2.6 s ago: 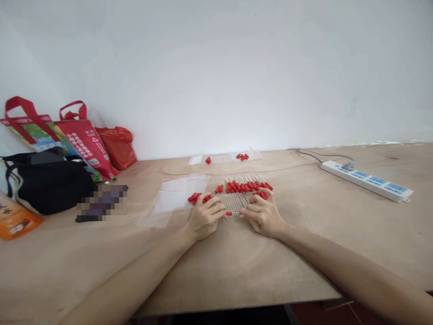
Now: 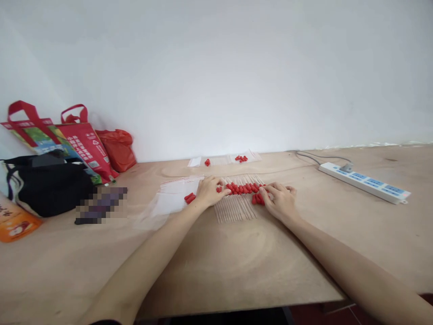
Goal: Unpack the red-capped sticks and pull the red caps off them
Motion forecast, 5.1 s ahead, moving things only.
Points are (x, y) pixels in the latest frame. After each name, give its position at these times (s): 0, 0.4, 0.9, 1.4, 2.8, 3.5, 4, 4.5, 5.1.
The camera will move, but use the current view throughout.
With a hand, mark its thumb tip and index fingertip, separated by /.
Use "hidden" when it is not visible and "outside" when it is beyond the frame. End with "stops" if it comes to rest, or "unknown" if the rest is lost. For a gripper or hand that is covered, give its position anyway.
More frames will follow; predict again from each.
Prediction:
red cap: hidden hidden (223, 203) (227, 214) (190, 191) hidden hidden hidden hidden
thin clear stick: hidden hidden (235, 201) (237, 213) (256, 203) hidden hidden hidden hidden
left hand: (228, 190)/(223, 188) (228, 184)/(228, 185) (217, 207)/(222, 205) (230, 217)/(232, 209) (191, 193)/(189, 187) (225, 192)/(224, 187) (233, 182)/(233, 178) (220, 210)/(220, 204) (230, 215)/(231, 214)
right hand: (262, 189)/(261, 192) (262, 189)/(259, 190) (244, 210)/(239, 195) (240, 214)/(236, 213) (255, 200)/(250, 200) (245, 205)/(246, 200) (259, 190)/(258, 195) (241, 212)/(237, 200) (241, 215)/(236, 214)

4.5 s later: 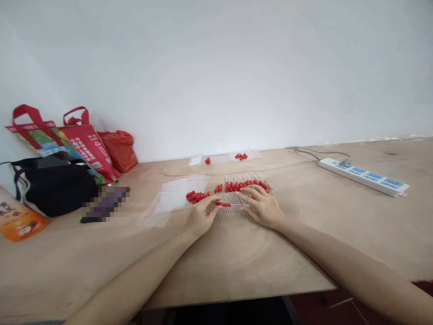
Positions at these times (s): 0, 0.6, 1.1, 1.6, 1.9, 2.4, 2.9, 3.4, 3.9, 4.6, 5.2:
red cap: (225, 205) (230, 210) (228, 214) (196, 189) (192, 185) hidden hidden hidden hidden hidden hidden
thin clear stick: (239, 205) (238, 211) (238, 214) (251, 193) (249, 202) hidden hidden hidden hidden hidden hidden
red cap: hidden hidden hidden hidden hidden hidden hidden (212, 188) (227, 208) (227, 212) (200, 193)
thin clear stick: hidden hidden hidden hidden hidden hidden hidden (222, 183) (238, 207) (237, 212) (255, 197)
left hand: (221, 206)/(221, 200) (230, 211)/(232, 210) (228, 213)/(228, 216) (194, 192)/(198, 188) (190, 188)/(189, 183) (193, 187)/(193, 186) (219, 186)/(213, 187) (215, 189)/(214, 190) (226, 210)/(224, 210) (225, 210)/(225, 214) (196, 196)/(201, 190)
right hand: (241, 208)/(237, 196) (242, 211)/(236, 210) (241, 212)/(240, 212) (255, 195)/(250, 193) (251, 197)/(249, 200) (241, 209)/(244, 201) (261, 186)/(260, 190) (254, 192)/(254, 183) (240, 207)/(234, 205) (240, 212)/(238, 213) (253, 195)/(249, 195)

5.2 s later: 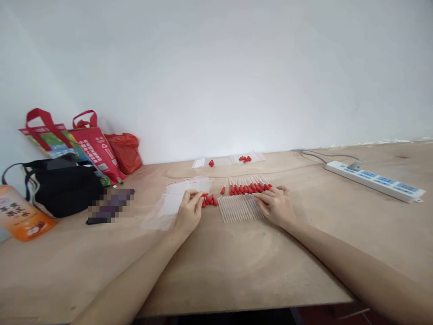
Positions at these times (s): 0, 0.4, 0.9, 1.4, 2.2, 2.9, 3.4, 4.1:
red cap: (204, 195) (197, 188) hidden hidden hidden hidden hidden hidden
red cap: (223, 190) (223, 190) (223, 190) (225, 198) (229, 212) (231, 220) (204, 192) hidden
thin clear stick: hidden hidden hidden hidden (240, 212) (242, 219) (256, 205) hidden
left hand: (200, 198)/(205, 193) (196, 192)/(193, 185) (206, 197)/(203, 195) (227, 188)/(220, 190) (230, 213)/(228, 214) (228, 218)/(229, 223) (201, 196)/(205, 191) (186, 190)/(185, 191)
right hand: (259, 198)/(254, 198) (253, 202)/(251, 203) (244, 214)/(247, 204) (269, 186)/(269, 190) (245, 213)/(241, 209) (248, 218)/(247, 221) (253, 202)/(248, 201) (240, 214)/(243, 202)

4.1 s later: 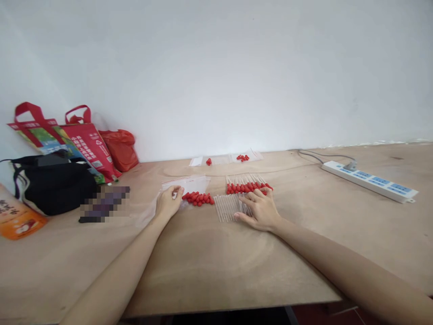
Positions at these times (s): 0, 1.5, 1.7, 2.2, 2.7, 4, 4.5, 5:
red cap: hidden (228, 209) (227, 212) (213, 211) (212, 203) hidden hidden hidden
thin clear stick: hidden (239, 210) (237, 213) (257, 207) (252, 203) hidden hidden hidden
red cap: hidden (221, 192) (221, 192) (221, 192) (221, 192) hidden (207, 192) (223, 206)
thin clear stick: hidden hidden hidden hidden hidden hidden (221, 183) (236, 205)
left hand: (182, 189)/(182, 190) (230, 213)/(229, 207) (231, 214)/(227, 215) (218, 212)/(215, 216) (209, 206)/(217, 198) (225, 187)/(219, 192) (211, 191)/(210, 193) (225, 208)/(224, 208)
right hand: (236, 213)/(239, 201) (242, 210)/(238, 209) (240, 213)/(238, 214) (255, 206)/(254, 209) (253, 197)/(250, 199) (277, 189)/(277, 192) (277, 195)/(275, 195) (242, 208)/(240, 202)

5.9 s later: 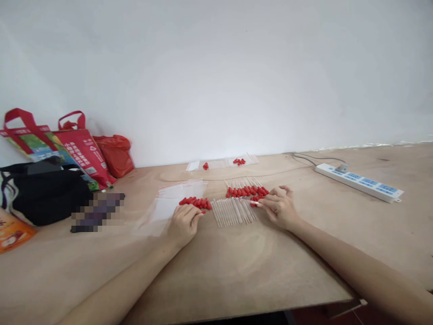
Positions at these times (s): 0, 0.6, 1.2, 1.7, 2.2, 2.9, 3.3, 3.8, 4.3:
red cap: (203, 212) (192, 191) hidden hidden hidden hidden hidden hidden hidden
thin clear stick: (258, 205) (235, 206) hidden hidden hidden hidden hidden hidden hidden
red cap: hidden hidden hidden hidden hidden (265, 196) (268, 189) (279, 193) hidden
thin clear stick: hidden hidden hidden hidden hidden (199, 208) (212, 202) (219, 211) hidden
left hand: (206, 213)/(205, 218) (191, 193)/(189, 189) (208, 191)/(206, 192) (226, 185)/(230, 185) (222, 189)/(222, 190) (200, 208)/(202, 211) (207, 209)/(215, 202) (223, 215)/(225, 214) (228, 229)/(226, 213)
right hand: (257, 205)/(255, 208) (235, 204)/(235, 210) (234, 207)/(236, 206) (256, 188)/(256, 191) (242, 199)/(240, 193) (262, 198)/(260, 201) (267, 191)/(267, 188) (273, 193)/(276, 195) (273, 189)/(275, 195)

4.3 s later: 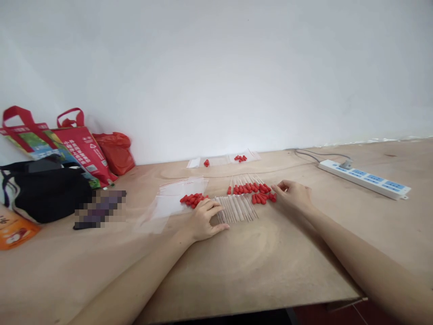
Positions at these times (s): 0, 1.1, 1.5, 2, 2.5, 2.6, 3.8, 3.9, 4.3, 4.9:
red cap: hidden (247, 199) (237, 214) (236, 218) (237, 219) (237, 218) (268, 190) (266, 187) hidden hidden
thin clear stick: hidden (231, 197) (228, 215) (228, 219) (228, 219) (229, 219) (216, 212) (216, 212) hidden hidden
left hand: (228, 227)/(226, 211) (219, 209)/(221, 197) (227, 216)/(228, 215) (226, 216)/(224, 219) (225, 217)/(224, 220) (224, 217)/(223, 220) (220, 219)/(220, 211) (221, 221)/(220, 211) (221, 225)/(221, 213) (216, 219)/(217, 209)
right hand: (273, 186)/(275, 193) (251, 199)/(251, 200) (240, 216)/(239, 213) (239, 219)/(239, 220) (241, 220)/(240, 221) (243, 219)/(242, 221) (263, 193)/(268, 196) (266, 189)/(269, 194) (265, 185)/(271, 192) (262, 180)/(264, 183)

